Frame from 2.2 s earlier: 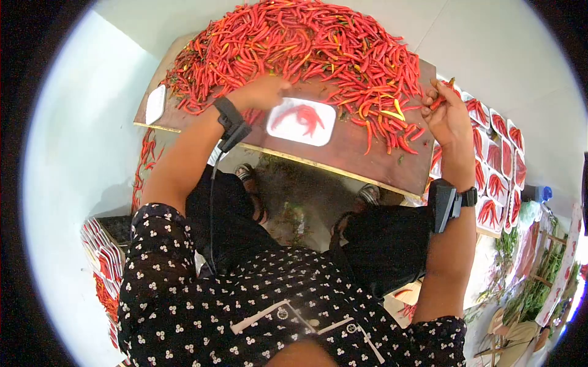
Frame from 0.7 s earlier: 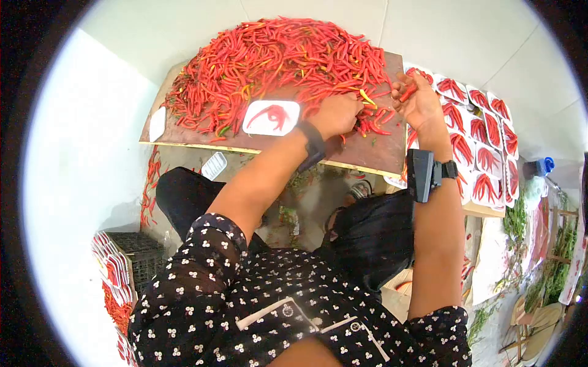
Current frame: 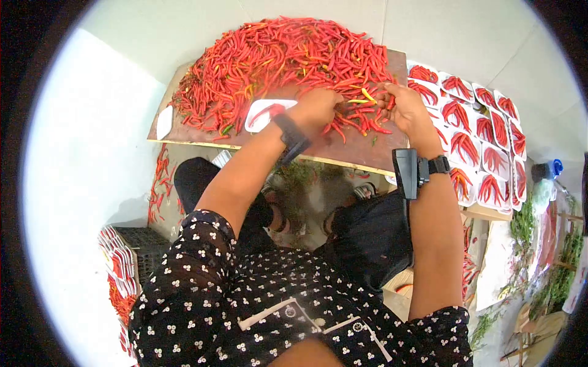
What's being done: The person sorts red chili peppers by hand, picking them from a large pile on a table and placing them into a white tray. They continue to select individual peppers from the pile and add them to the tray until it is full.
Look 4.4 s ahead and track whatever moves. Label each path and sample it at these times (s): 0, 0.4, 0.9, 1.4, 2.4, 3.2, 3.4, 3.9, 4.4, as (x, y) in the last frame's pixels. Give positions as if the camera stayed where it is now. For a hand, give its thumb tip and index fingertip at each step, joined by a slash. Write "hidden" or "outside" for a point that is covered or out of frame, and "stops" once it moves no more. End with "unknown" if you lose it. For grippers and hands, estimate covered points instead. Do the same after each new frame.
bunch of red chili peppers: (388, 104) (368, 106) (358, 109) (364, 120) (357, 114) (357, 114) (351, 116) (357, 117) (357, 116)
left hand: (333, 110)/(340, 106) (336, 99)/(335, 96) (327, 93)/(325, 90) (312, 123)/(313, 118) (334, 100)/(331, 102) (320, 99)/(318, 96) (334, 93)/(334, 93) (320, 87)/(321, 85) (300, 104)/(298, 100)
right hand: (387, 85)/(377, 87) (365, 89)/(358, 89) (354, 86)/(346, 90) (362, 98)/(356, 100) (353, 95)/(349, 97) (355, 94)/(352, 96) (346, 94)/(343, 96) (347, 96)/(348, 98) (353, 97)/(349, 100)

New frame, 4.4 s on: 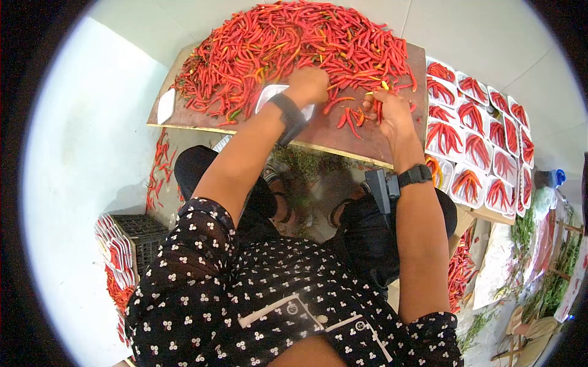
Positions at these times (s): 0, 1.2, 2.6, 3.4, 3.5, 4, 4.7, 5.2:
bunch of red chili peppers: (379, 109) (387, 107) (406, 93) (416, 84) stops
left hand: (318, 92)/(316, 87) (363, 79)/(359, 77) (349, 63)/(345, 64) (366, 72)/(368, 63) (367, 80)/(368, 74) (371, 50)/(374, 50) (369, 52)/(370, 51) (364, 51)/(365, 50)
right hand: (376, 90)/(372, 92) (387, 86)/(384, 88) (408, 74)/(406, 77) (421, 66)/(416, 66) (422, 66)/(416, 66) (423, 66)/(417, 67) (422, 62)/(415, 62) (418, 63)/(412, 64)

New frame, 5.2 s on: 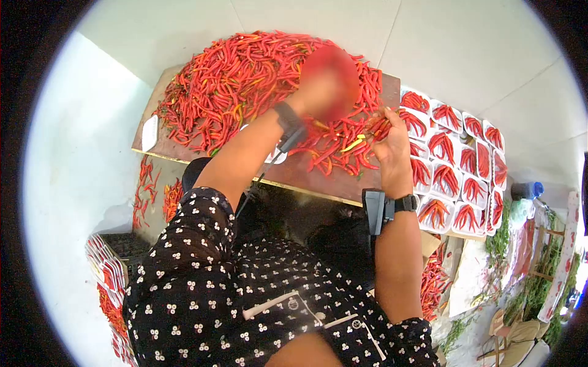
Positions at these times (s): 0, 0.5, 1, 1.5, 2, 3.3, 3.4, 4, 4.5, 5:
bunch of red chili peppers: (380, 128) (372, 130) (368, 132) (370, 130) (370, 129) (352, 137) (350, 136) (365, 133) stops
left hand: (337, 90)/(337, 88) (360, 97)/(358, 101) (358, 94)/(357, 98) (336, 145)/(342, 135) (315, 119)/(315, 115) (331, 110)/(335, 119) (334, 113)/(338, 121) (319, 133)/(319, 129) (312, 128)/(316, 121) (315, 125)/(309, 121)
right hand: (387, 108)/(381, 108) (376, 104)/(369, 105) (366, 107)/(363, 106) (373, 108)/(370, 108) (374, 110)/(369, 109) (351, 117)/(345, 118) (348, 117)/(342, 118) (362, 117)/(358, 110) (363, 116)/(355, 111) (360, 118)/(353, 112)

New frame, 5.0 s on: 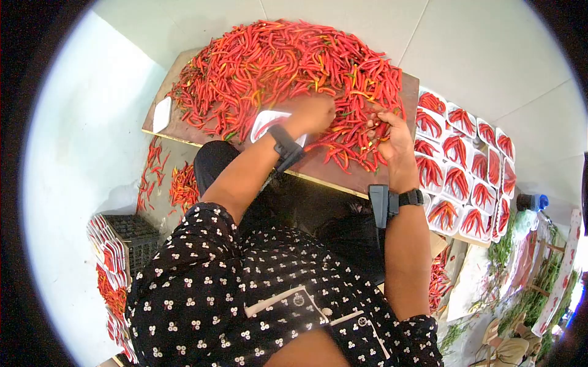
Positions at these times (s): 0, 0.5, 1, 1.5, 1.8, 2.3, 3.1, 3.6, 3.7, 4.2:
bunch of red chili peppers: (380, 131) (371, 131) (432, 142) (461, 267) (454, 281) hidden hidden hidden hidden hidden
bunch of red and orange chili peppers: hidden hidden hidden hidden hidden hidden (331, 165) (336, 115) (339, 112) (350, 114)
left hand: (333, 116)/(328, 112) (360, 109)/(364, 114) (331, 106)/(335, 104) (338, 114)/(338, 112) (335, 114)/(334, 112) (335, 103)/(334, 105) (318, 155)/(313, 161) (295, 90)/(294, 87) (299, 87)/(298, 83) (311, 88)/(307, 85)
right hand: (380, 113)/(373, 106) (368, 113)/(363, 112) (437, 120)/(435, 125) (469, 257)/(464, 262) (463, 274)/(456, 274) (463, 199)/(466, 189) (334, 164)/(330, 152) (339, 103)/(330, 104) (341, 98)/(331, 100) (350, 98)/(341, 101)

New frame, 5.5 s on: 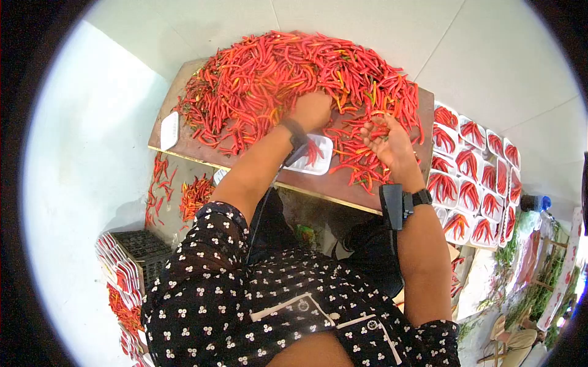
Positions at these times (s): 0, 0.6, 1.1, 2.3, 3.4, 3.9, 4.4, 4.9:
bunch of red and orange chili peppers: (379, 134) (375, 133) (380, 133) (391, 137) stops
left hand: (325, 109)/(323, 105) (351, 125)/(348, 126) (344, 102)/(338, 100) (358, 116)/(356, 114) (355, 121)/(346, 118) (365, 116)/(361, 119) (359, 140)/(364, 129) (362, 142)/(370, 128)
right hand: (388, 114)/(374, 118) (380, 116)/(370, 121) (380, 121)/(375, 121) (394, 121)/(390, 122) stops

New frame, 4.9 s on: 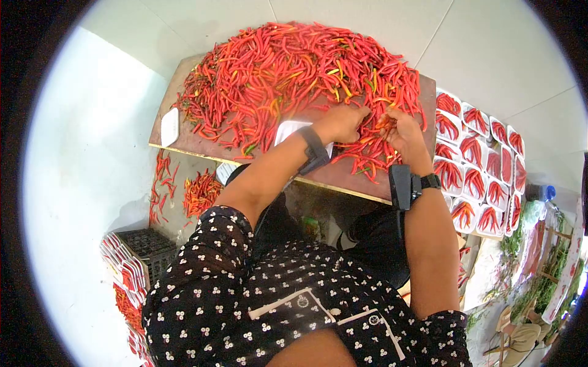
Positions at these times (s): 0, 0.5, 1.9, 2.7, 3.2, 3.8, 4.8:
left hand: (355, 130)/(362, 116) (353, 129)/(367, 116) (330, 81)/(333, 78) (338, 92)/(341, 90) (365, 89)/(361, 92) (370, 107)/(369, 106) (317, 89)/(316, 88)

